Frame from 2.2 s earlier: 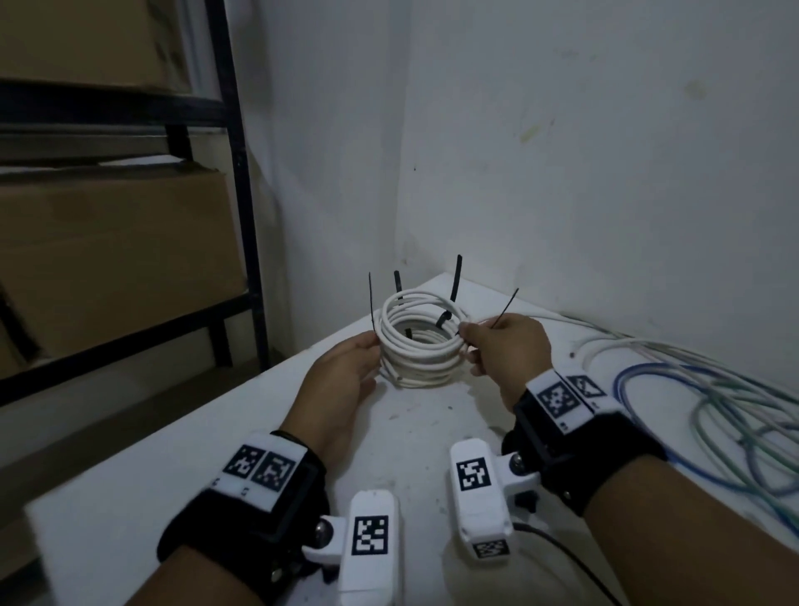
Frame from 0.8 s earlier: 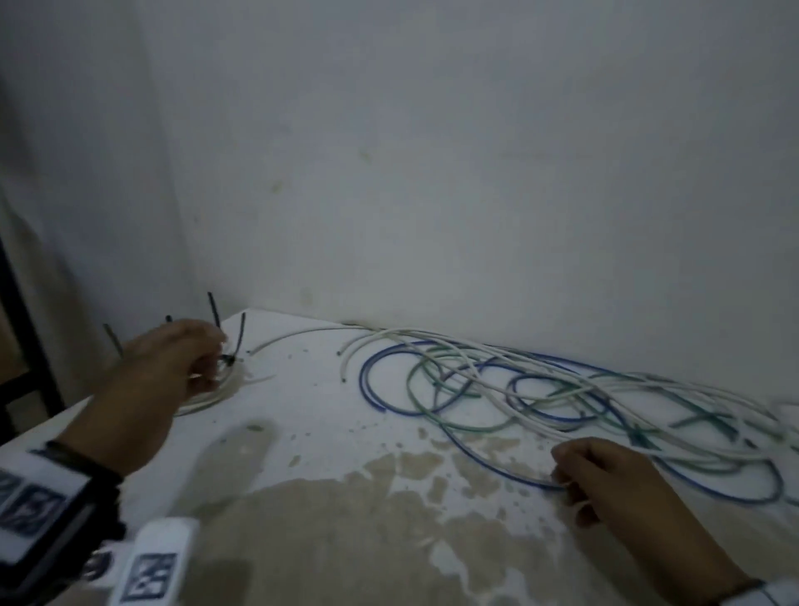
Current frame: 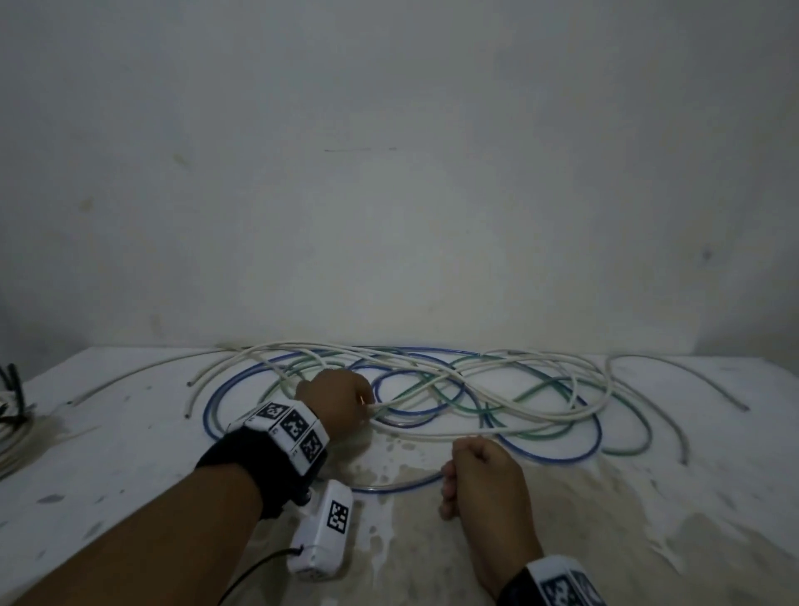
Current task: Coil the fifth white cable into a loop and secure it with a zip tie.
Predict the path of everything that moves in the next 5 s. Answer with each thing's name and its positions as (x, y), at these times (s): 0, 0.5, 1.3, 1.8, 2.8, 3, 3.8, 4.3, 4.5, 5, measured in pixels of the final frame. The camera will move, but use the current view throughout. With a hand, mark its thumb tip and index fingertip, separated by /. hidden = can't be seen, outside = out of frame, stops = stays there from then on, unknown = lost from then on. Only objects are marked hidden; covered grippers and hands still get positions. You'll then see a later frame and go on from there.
white cable: (418, 390) (401, 290) (398, 217) (429, 36) (328, 240) (335, 254) (175, 436) (85, 344) (62, 300) outside
left hand: (366, 403)/(370, 405) (353, 255)/(362, 264) (150, 230)/(159, 250) (254, 280)/(273, 304) (296, 262)/(325, 287) (306, 307)/(350, 294) (191, 237)/(181, 242) outside outside outside
right hand: (458, 439)/(441, 460) (460, 412)/(491, 379) (659, 289)/(665, 318) (466, 338)/(458, 375) (420, 423)/(364, 421) (437, 377)/(380, 359) (206, 571)/(241, 601) (471, 375)/(465, 360) (482, 358)/(485, 351) (35, 522)/(50, 537)

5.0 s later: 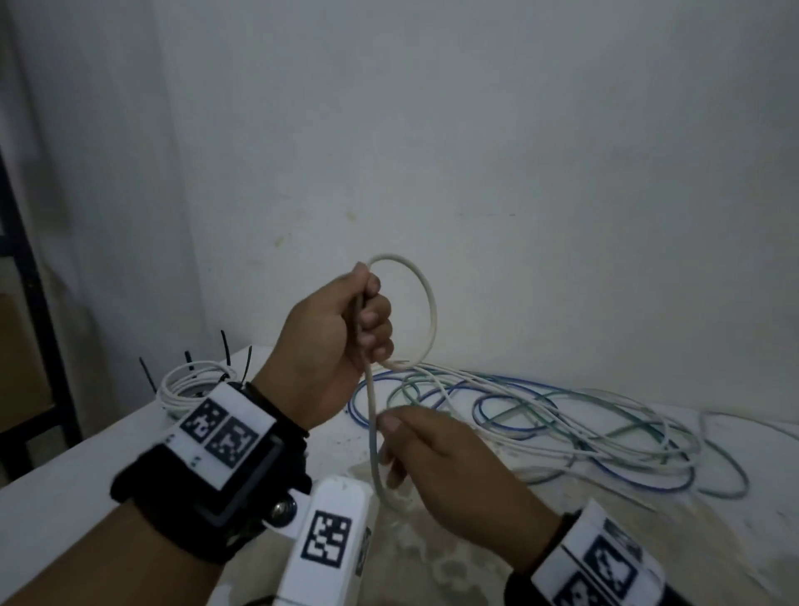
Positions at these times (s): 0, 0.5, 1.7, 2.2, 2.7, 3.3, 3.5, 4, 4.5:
white cable: (381, 344) (362, 358) (415, 295) (406, 323) (410, 324) (434, 323) (440, 317) (529, 303) (686, 303)
left hand: (364, 263)/(371, 292) (332, 272)/(333, 290) (402, 322)/(423, 352) (426, 335)/(459, 333) (418, 330)/(454, 336) (467, 353)/(484, 371) (483, 356)/(493, 377) (548, 450)/(554, 426) (469, 379)/(471, 403)
right hand: (374, 415)/(361, 431) (417, 465)/(415, 508) (436, 302)/(425, 319) (436, 324)/(426, 313) (428, 352)/(417, 329) (457, 337)/(432, 342) (475, 333)/(445, 348) (586, 280)/(565, 294) outside/(774, 277)

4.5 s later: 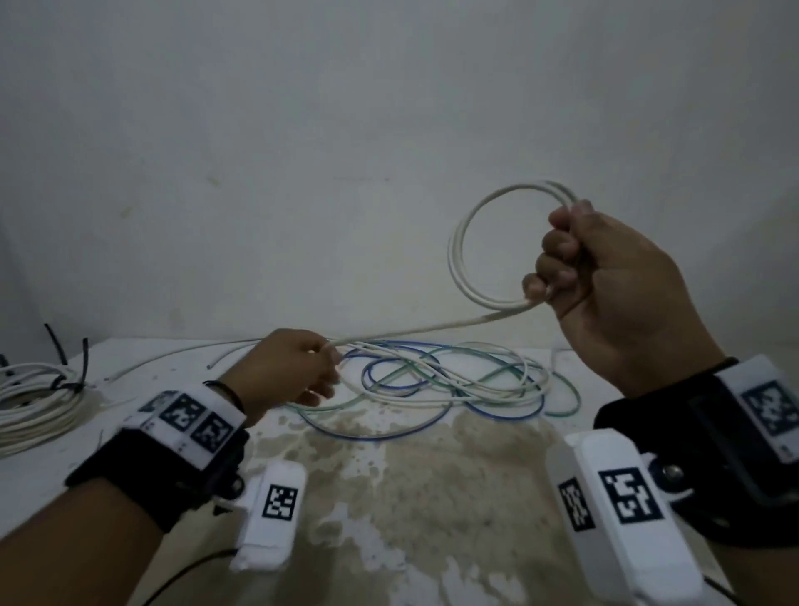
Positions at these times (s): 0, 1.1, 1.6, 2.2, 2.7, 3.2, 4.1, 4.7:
white cable: (506, 250) (430, 393) (434, 378) (427, 408) (427, 423) (444, 441) (566, 528) (590, 538)
left hand: (336, 344)/(338, 367) (392, 281)/(417, 284) (405, 305)/(427, 311) (418, 345)/(446, 346) (422, 357)/(433, 373) (429, 367)/(447, 383) (550, 441)/(562, 449) (556, 463)/(572, 468)
right hand: (578, 204)/(558, 220) (445, 327)/(458, 370) (451, 327)/(470, 367) (425, 353)/(429, 294) (430, 372)/(418, 345) (452, 384)/(434, 349) (559, 442)/(554, 448) outside

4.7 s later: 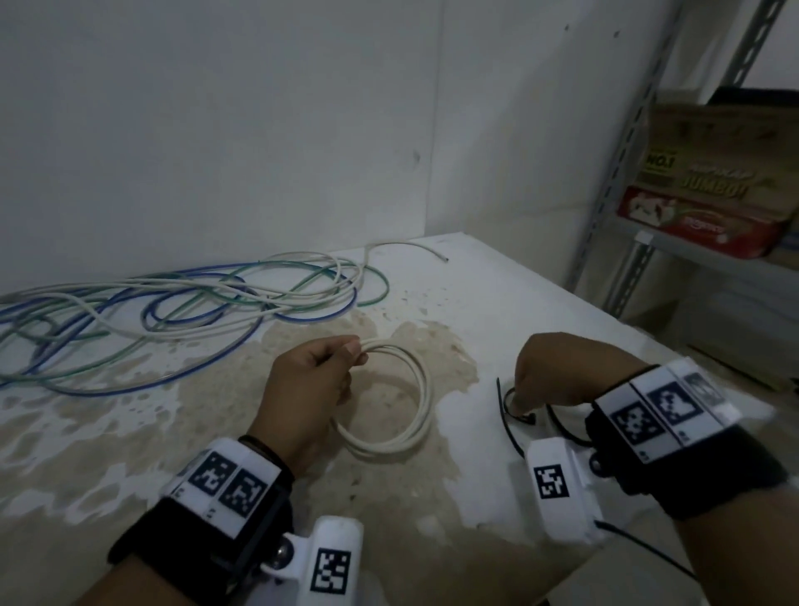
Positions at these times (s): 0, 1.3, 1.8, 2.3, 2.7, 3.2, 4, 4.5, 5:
white cable: (383, 396) (250, 354) (252, 353) (263, 335) (248, 346) (264, 383) (252, 386) (256, 389) (261, 388)
black zip tie: (512, 412) (230, 364) (229, 350) (226, 316) (217, 304) (229, 308) (202, 310) (201, 309) (215, 308)
left hand: (349, 342)/(362, 342) (189, 327)/(194, 327) (203, 323)/(207, 324) (248, 324)/(256, 316) (258, 324)/(268, 323) (254, 321)/(265, 320) (232, 318)/(244, 323) (230, 318)/(240, 317) (237, 325)/(243, 296)
right hand: (508, 405)/(538, 403) (287, 318)/(288, 348) (274, 357)/(268, 378) (263, 337)/(249, 340) (258, 312)/(253, 325) (263, 320)/(261, 329) (248, 338)/(246, 371) (240, 336)/(240, 341) (252, 320)/(240, 316)

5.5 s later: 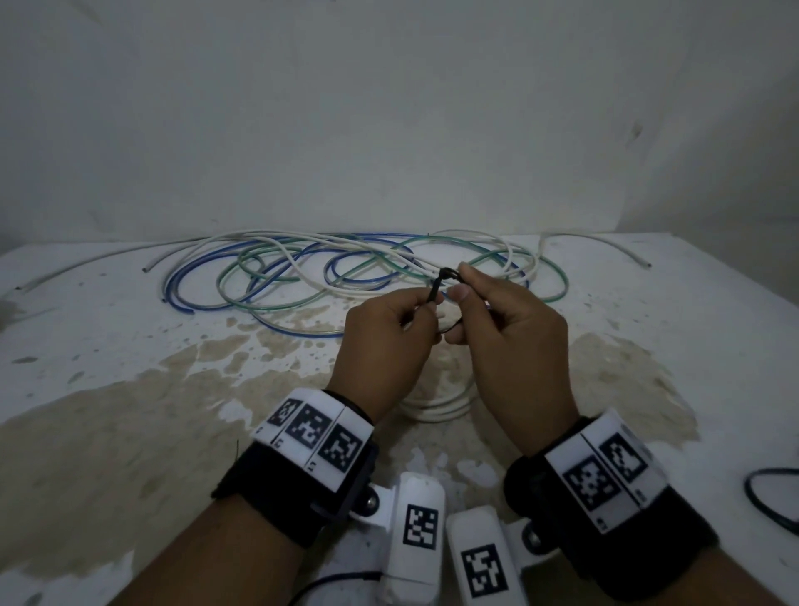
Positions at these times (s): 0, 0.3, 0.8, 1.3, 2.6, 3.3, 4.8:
white cable: (441, 375) (439, 378) (442, 377) (451, 372) (462, 373) (459, 375) (460, 379)
black zip tie: (444, 277) (437, 283) (444, 295) (459, 295) (485, 273) (480, 285) (472, 271)
left hand: (426, 299)/(446, 293) (425, 301)/(449, 304) (431, 305)/(455, 310) (444, 304)/(460, 313) (477, 300)/(471, 282) (437, 296)/(439, 295) (469, 295)/(464, 294)
right hand: (464, 287)/(460, 253) (452, 293)/(443, 268) (449, 295)/(438, 276) (450, 289)/(448, 296) (471, 269)/(457, 278) (480, 267)/(464, 287) (463, 278)/(450, 278)

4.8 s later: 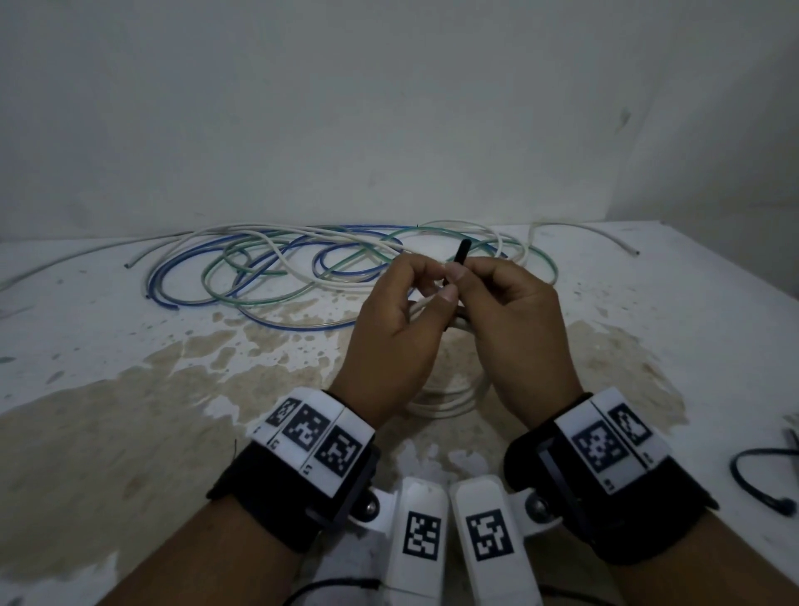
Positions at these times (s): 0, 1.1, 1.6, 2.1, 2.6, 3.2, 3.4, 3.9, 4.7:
white cable: (449, 369) (468, 371) (449, 356) (434, 364) (441, 367) (440, 365) (442, 365) (450, 372) (449, 370)
black zip tie: (459, 259) (501, 254) (425, 255) (405, 263) (429, 292) (438, 272) (438, 269) (462, 259) (433, 283)
left hand: (457, 282)/(451, 282) (472, 310)/(476, 296) (424, 292)/(422, 285) (409, 295)/(420, 287) (419, 298)/(424, 290) (424, 293)/(437, 276) (426, 299)/(435, 283) (452, 299)/(446, 303) (431, 288)/(434, 289)
right hand: (451, 266)/(438, 266) (517, 218)/(510, 218) (481, 285)/(465, 310) (441, 291)/(425, 289) (450, 299)/(453, 311) (449, 289)/(438, 266) (446, 289)/(449, 279) (451, 278)/(435, 275) (454, 272)/(447, 252)

